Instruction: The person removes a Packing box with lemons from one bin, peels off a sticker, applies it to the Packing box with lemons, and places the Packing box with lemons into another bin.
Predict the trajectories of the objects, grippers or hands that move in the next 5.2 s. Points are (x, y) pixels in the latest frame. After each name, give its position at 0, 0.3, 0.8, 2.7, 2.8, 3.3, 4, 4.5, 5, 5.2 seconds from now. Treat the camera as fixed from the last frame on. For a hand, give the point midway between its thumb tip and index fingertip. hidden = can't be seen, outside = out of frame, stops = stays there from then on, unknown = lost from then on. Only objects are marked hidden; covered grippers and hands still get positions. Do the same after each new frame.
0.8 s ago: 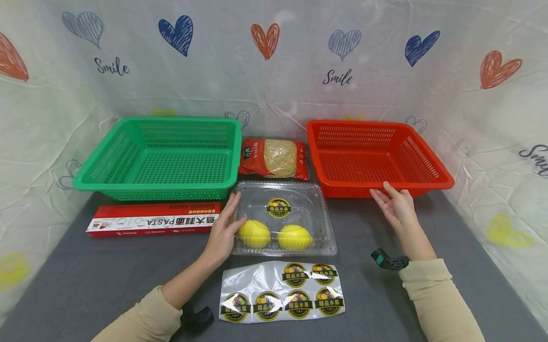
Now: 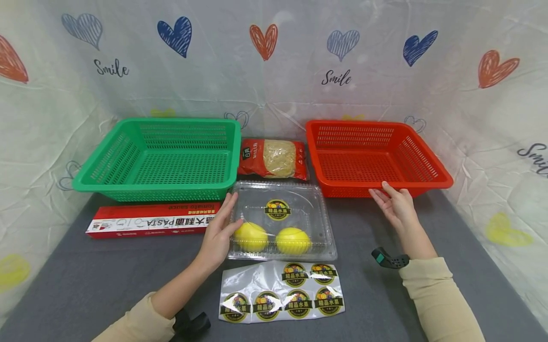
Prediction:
clear plastic box with lemons: (280, 220) (281, 220) hidden (319, 175) (321, 168) (340, 156) (362, 143) (367, 143) (366, 146) (364, 150)

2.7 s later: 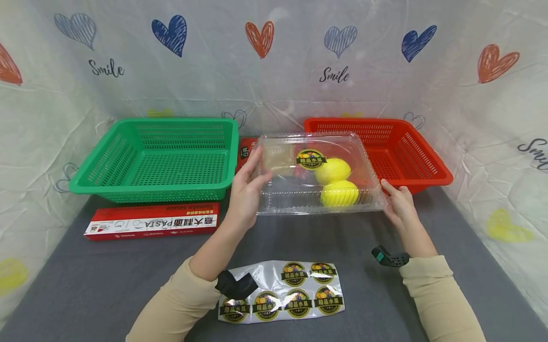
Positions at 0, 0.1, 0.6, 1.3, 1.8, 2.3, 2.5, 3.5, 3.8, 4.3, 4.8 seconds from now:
clear plastic box with lemons: (317, 174) (319, 167) (338, 155) (360, 141) (366, 141) (364, 144) (363, 148) (358, 155) stops
left hand: (264, 158) (267, 154) (290, 141) (318, 126) (326, 127) (328, 132) (329, 134) (335, 141) (336, 142) (340, 144) (346, 162)

